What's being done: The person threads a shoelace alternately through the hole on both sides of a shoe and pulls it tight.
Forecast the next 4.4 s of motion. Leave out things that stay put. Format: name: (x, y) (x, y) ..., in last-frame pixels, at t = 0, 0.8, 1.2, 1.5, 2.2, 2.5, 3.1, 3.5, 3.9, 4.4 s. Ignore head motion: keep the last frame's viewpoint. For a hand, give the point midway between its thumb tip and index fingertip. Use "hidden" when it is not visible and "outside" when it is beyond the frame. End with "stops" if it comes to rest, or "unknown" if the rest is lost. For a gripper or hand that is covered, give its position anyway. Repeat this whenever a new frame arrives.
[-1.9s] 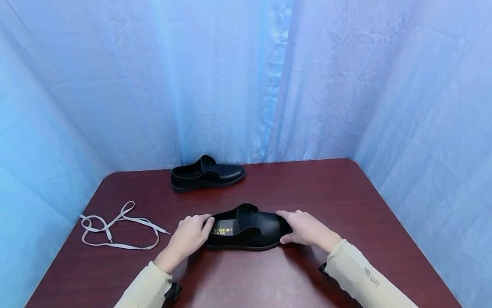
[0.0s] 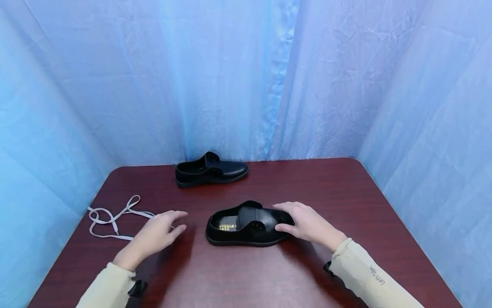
white shoelace: (121, 218) (119, 218) (118, 218) (119, 218) (119, 218) (119, 218) (120, 221) (126, 222) (138, 226) (154, 228)
left hand: (189, 219) (169, 233) (169, 232) (168, 232) (167, 225) (172, 218) (188, 216) (203, 213) (217, 214) (239, 216)
right hand: (275, 217) (272, 221) (272, 221) (272, 221) (272, 221) (272, 221) (273, 218) (269, 216) (265, 217) (256, 215)

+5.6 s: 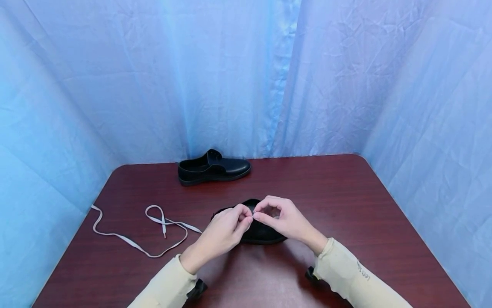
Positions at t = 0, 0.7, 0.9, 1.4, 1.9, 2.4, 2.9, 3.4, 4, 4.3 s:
white shoelace: (165, 228) (171, 230) (171, 230) (176, 232) stops
left hand: (252, 218) (257, 221) (255, 219) (257, 219) (259, 223) (259, 225) (259, 226) (259, 227) stops
right hand: (257, 215) (259, 212) (262, 211) (266, 221) (268, 232) stops

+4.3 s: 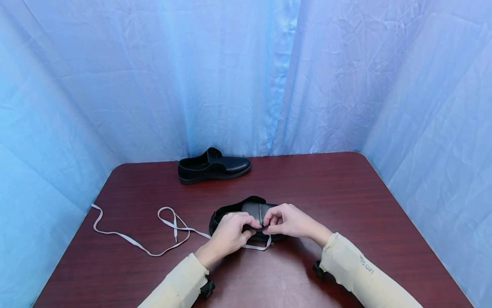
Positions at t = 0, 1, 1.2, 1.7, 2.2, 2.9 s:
white shoelace: (178, 231) (178, 231) (178, 231) (179, 231) (179, 232) (191, 237)
right hand: (266, 230) (265, 228) (266, 222) (269, 209) (266, 224) (283, 180)

